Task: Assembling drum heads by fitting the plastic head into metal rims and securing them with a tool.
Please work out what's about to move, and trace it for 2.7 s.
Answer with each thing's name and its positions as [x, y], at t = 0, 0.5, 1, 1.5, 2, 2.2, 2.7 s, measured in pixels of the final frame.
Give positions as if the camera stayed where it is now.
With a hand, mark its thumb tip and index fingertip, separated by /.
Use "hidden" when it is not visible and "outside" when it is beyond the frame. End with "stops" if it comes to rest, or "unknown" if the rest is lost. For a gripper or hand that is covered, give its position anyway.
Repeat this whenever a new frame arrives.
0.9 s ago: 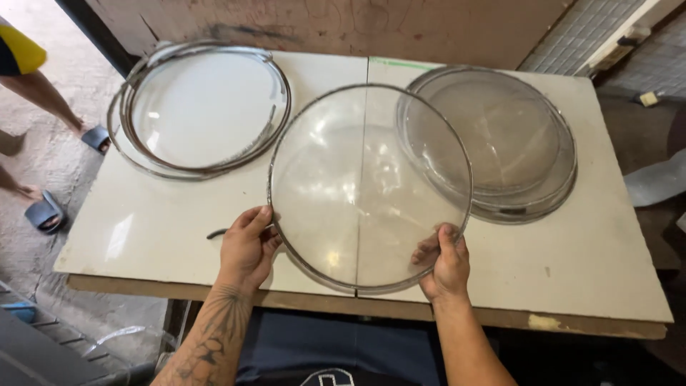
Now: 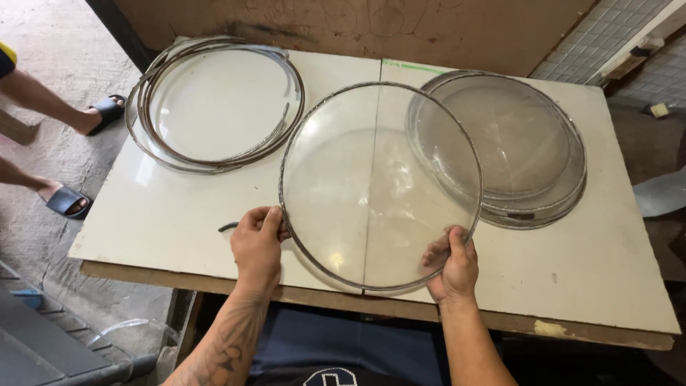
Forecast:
left hand: [277, 207]/[274, 211] [270, 213]/[271, 213] [269, 218]/[273, 220] [272, 217]/[276, 218] [191, 224]/[197, 221] [122, 220]/[124, 234] [251, 242]/[247, 227]

